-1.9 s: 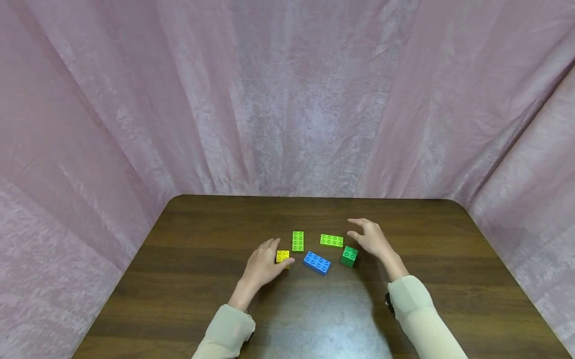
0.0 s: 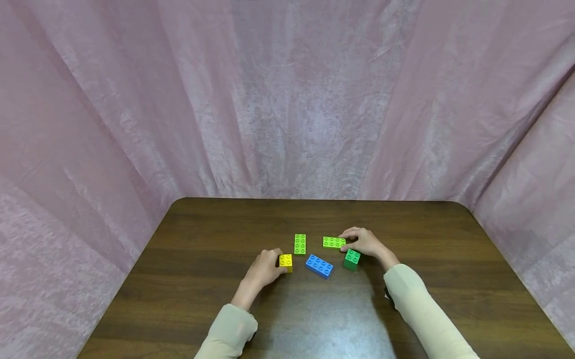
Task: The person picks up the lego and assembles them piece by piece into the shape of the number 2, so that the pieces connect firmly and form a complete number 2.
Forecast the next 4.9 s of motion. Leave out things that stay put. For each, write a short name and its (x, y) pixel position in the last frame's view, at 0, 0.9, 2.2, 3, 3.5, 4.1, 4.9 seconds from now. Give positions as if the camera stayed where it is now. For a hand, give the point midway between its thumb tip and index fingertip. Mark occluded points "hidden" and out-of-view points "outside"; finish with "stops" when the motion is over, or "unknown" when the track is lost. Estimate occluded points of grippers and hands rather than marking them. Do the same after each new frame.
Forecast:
yellow square lego brick: (286, 262) (286, 260) (274, 241) (277, 243) (284, 251) (293, 266) (288, 267)
lime green flat lego plate: (334, 242) (334, 239) (332, 225) (324, 243) (315, 265) (313, 286) (316, 292)
left hand: (283, 262) (283, 261) (271, 240) (273, 242) (279, 251) (290, 266) (285, 269)
right hand: (336, 243) (336, 238) (335, 226) (327, 245) (319, 266) (317, 285) (320, 291)

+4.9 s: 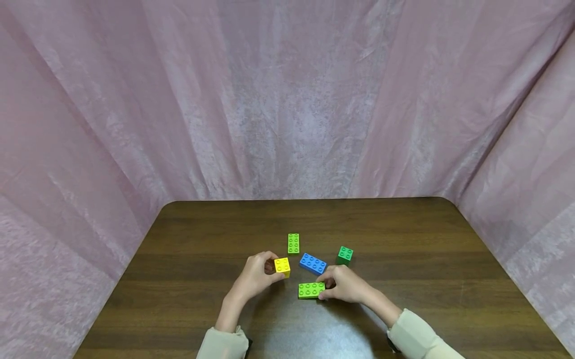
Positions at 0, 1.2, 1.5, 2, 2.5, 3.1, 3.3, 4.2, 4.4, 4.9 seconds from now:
yellow square lego brick: (282, 267) (298, 285) (298, 292) (302, 291) (303, 290) stops
left hand: (279, 269) (295, 289) (296, 293) (300, 294) (301, 292) stops

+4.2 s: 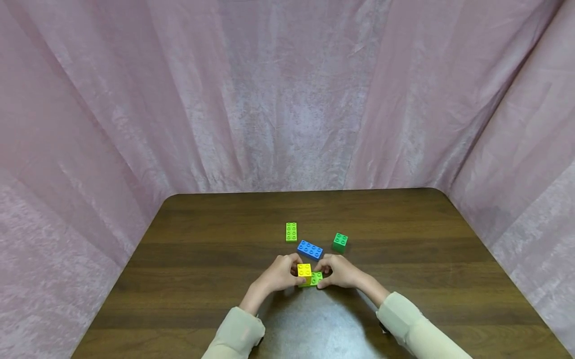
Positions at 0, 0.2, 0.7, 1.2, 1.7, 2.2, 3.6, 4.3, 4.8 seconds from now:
left hand: (302, 274) (303, 274) (301, 274) (300, 275) (300, 275) (300, 276) (300, 277) (303, 257) (299, 235)

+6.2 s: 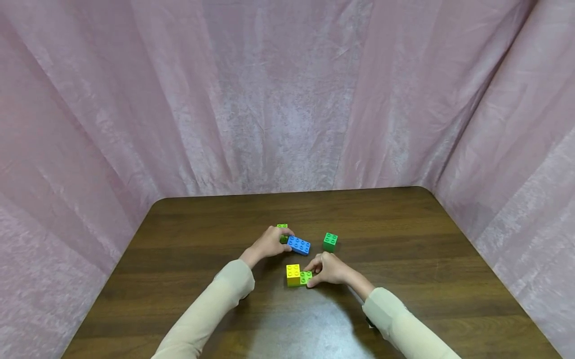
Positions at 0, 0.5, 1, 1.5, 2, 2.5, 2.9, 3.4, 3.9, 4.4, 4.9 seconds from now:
blue rectangular lego brick: (299, 244) (297, 236) (297, 245) (299, 257) (302, 267) stops
left hand: (291, 242) (288, 235) (289, 244) (291, 257) (293, 266) stops

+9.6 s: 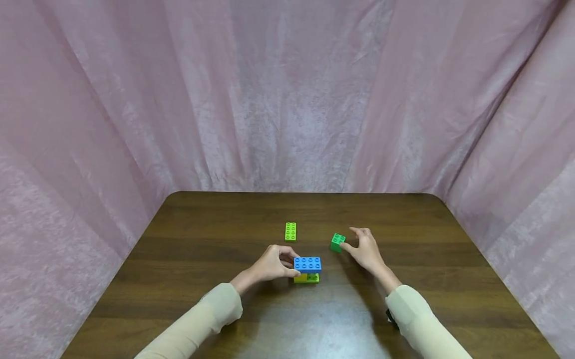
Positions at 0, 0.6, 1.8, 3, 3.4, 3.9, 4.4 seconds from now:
dark green square lego brick: (337, 242) (337, 242) (339, 239) (319, 250) (316, 254) stops
right hand: (343, 235) (340, 239) (339, 240) (318, 249) (313, 253) (314, 254) (312, 259)

